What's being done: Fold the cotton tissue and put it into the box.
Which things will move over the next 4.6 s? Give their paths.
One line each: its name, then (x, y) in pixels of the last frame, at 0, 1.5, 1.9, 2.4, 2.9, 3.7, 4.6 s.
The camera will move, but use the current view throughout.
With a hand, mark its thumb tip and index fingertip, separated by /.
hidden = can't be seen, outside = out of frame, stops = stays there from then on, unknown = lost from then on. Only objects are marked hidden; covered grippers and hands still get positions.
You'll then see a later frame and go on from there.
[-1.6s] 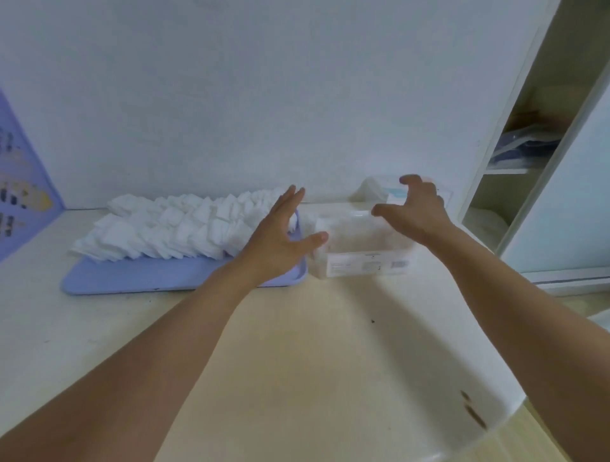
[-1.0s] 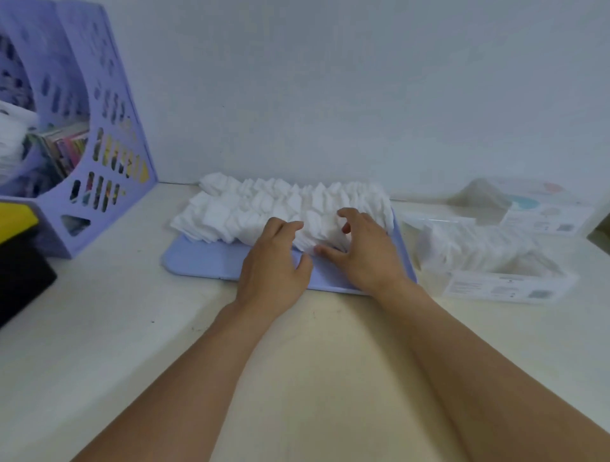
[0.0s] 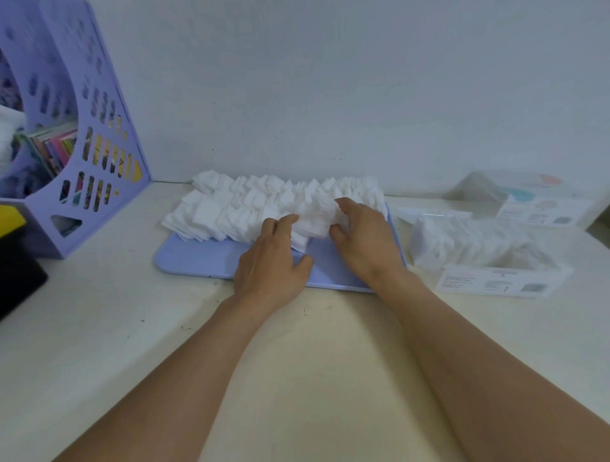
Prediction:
stack of white cotton tissues: (319, 221) (374, 256) (379, 246) (377, 266) (371, 259) (369, 271) (376, 266)
left hand: (306, 250)/(297, 213) (383, 298)/(382, 253) (380, 294)/(376, 250) (380, 293)/(400, 265) (363, 254)/(384, 259) (357, 250)/(384, 265) (380, 271)/(385, 265)
right hand: (339, 225)/(332, 211) (386, 235)/(374, 241) (402, 222)/(389, 232) (383, 247)/(372, 252) (387, 239)/(374, 242) (373, 256)/(368, 256) (388, 243)/(369, 253)

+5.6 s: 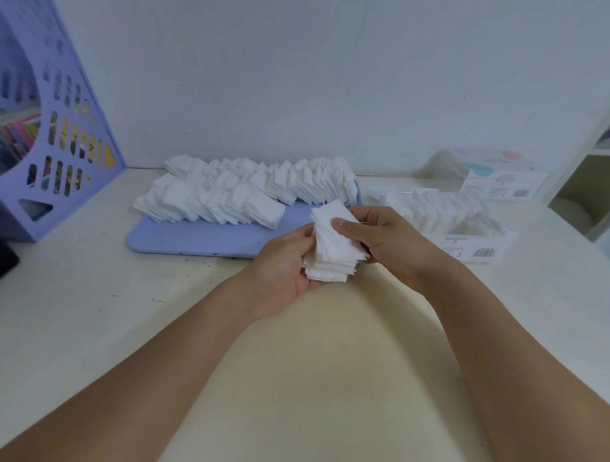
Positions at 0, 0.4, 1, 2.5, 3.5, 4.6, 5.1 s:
stack of white cotton tissues: (334, 242) (333, 238) (334, 232) (333, 230) (317, 225) stops
left hand: (320, 235)/(343, 244) (329, 264)/(345, 230) (336, 265)/(344, 226) (316, 232)/(335, 215) (312, 230)/(315, 201) (318, 237)/(316, 201) (312, 228)/(316, 201)
right hand: (336, 221)/(327, 228) (336, 220)/(329, 228) (341, 227)/(337, 216) (353, 202)/(344, 206) (335, 224)/(336, 230) (335, 224)/(333, 231) (332, 218)/(334, 222)

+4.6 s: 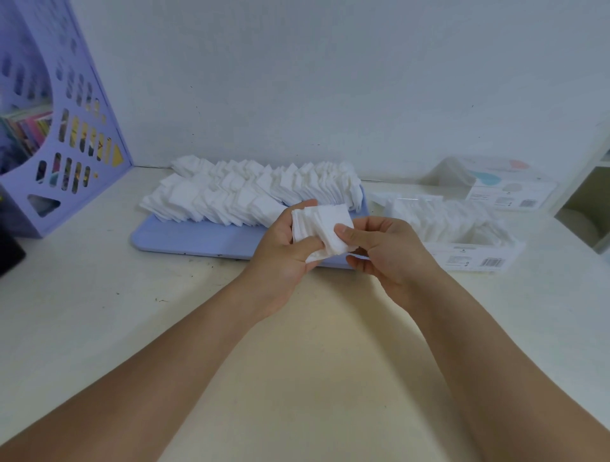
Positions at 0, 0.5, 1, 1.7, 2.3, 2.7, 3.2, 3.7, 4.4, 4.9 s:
stack of white cotton tissues: (322, 230) (322, 228) (319, 230) (322, 229) (327, 231) (325, 229) (322, 230) (322, 231) (307, 234) (317, 232)
left hand: (323, 241)/(321, 206) (317, 232)/(322, 205) (302, 226)/(311, 205) (305, 226)/(312, 197) (320, 252)/(322, 197) (303, 245)/(313, 189) (305, 243)/(306, 195) (314, 222)/(310, 206) (312, 213)/(321, 221) (315, 207)/(318, 210)
right hand: (340, 229)/(338, 236) (338, 223)/(339, 227) (333, 230)/(329, 235) (336, 227)/(331, 231) (341, 226)/(333, 236) (336, 227)/(328, 237) (333, 224)/(320, 232) (331, 224)/(321, 240) (316, 224)/(304, 236) (324, 228)/(320, 217)

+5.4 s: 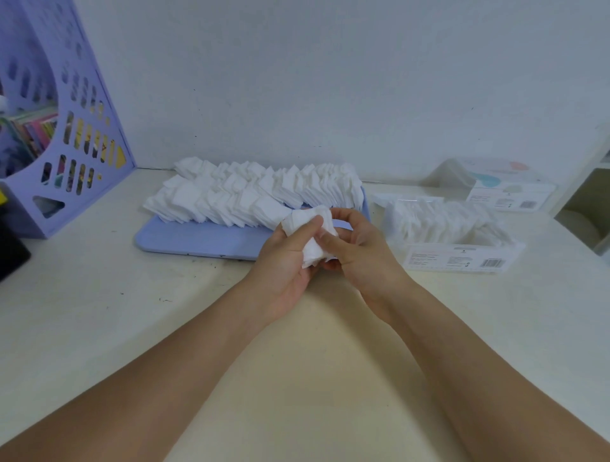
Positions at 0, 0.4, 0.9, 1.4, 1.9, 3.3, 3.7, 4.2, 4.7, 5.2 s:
stack of white cotton tissues: (311, 233) (316, 229) (314, 237) (337, 226) (447, 189) hidden hidden hidden hidden hidden
stack of white cotton tissues: (264, 210) (264, 210) (264, 210) (264, 210) (264, 210) (264, 210) (264, 210) (264, 210) (250, 212) (301, 197)
left hand: (320, 221)/(325, 215) (322, 224)/(325, 213) (323, 232)/(333, 218) (347, 218)/(344, 183) (422, 211)/(397, 170) (401, 257)/(421, 241) (256, 198)/(269, 179) (214, 227)/(222, 197) (216, 221)/(219, 203) (277, 187)/(287, 202)
right hand: (317, 228)/(321, 216) (320, 228)/(326, 211) (320, 231)/(311, 210) (328, 212)/(329, 178) (444, 175)/(443, 187) (454, 236)/(488, 201) (308, 212)/(318, 195) (226, 223)/(252, 202) (249, 217)/(257, 204) (289, 196)/(281, 190)

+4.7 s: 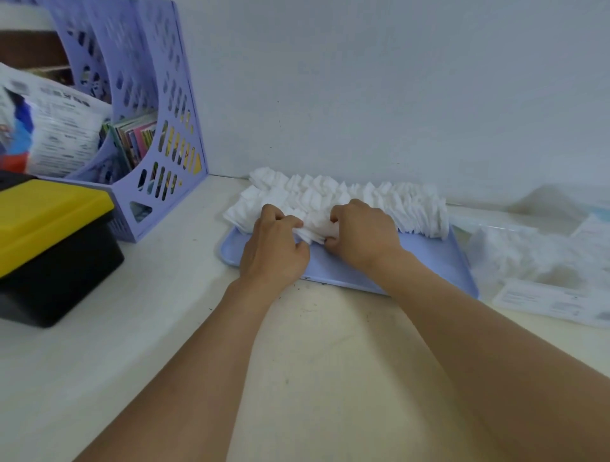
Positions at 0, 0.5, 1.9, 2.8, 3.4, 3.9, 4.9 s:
stack of white cotton tissues: (319, 227) (385, 219) (392, 268) (395, 262) (389, 267) (388, 262) (391, 260)
left hand: (296, 238)/(297, 219) (387, 214)/(384, 228) (406, 255)/(427, 271) (402, 261)/(422, 267) (397, 261)/(419, 274) (401, 278)/(417, 274) (395, 260)/(410, 262)
right hand: (328, 235)/(336, 222) (395, 224)/(383, 215) (430, 277)/(418, 239) (439, 267)/(434, 263) (431, 275)/(424, 267) (416, 277)/(423, 260) (407, 293)/(414, 263)

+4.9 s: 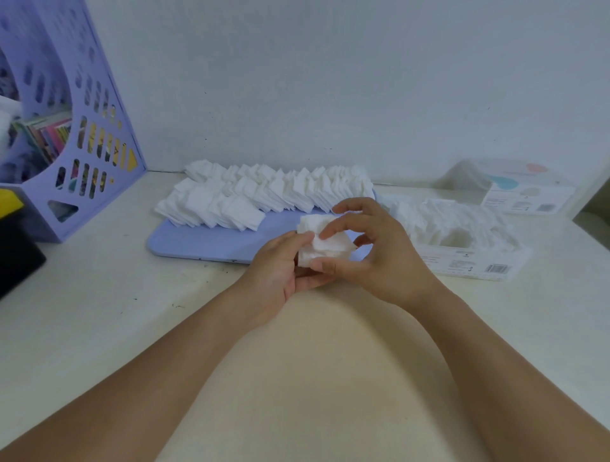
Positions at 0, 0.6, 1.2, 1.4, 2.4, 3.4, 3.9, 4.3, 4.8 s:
stack of white cotton tissues: (323, 239) (325, 237) (362, 214) (395, 211) (453, 246) hidden hidden hidden hidden
bunch of white cotton tissues: (210, 207) (210, 207) (210, 207) (210, 207) (210, 207) (210, 207) (210, 207) (210, 207) (194, 201)
left hand: (310, 236)/(327, 237) (326, 234)/(336, 234) (350, 197)/(384, 203) (377, 193)/(420, 203) (490, 271)/(503, 254) (414, 251)/(410, 249) (414, 250)/(406, 252) (319, 209)/(320, 197) (185, 203)/(162, 187)
right hand: (313, 263)/(321, 236) (338, 209)/(328, 187) (325, 251)/(354, 152) (362, 256)/(391, 143) (464, 252)/(417, 196) (440, 246)/(456, 221) (434, 242)/(453, 184) (350, 199)/(348, 187) (202, 232)/(233, 201)

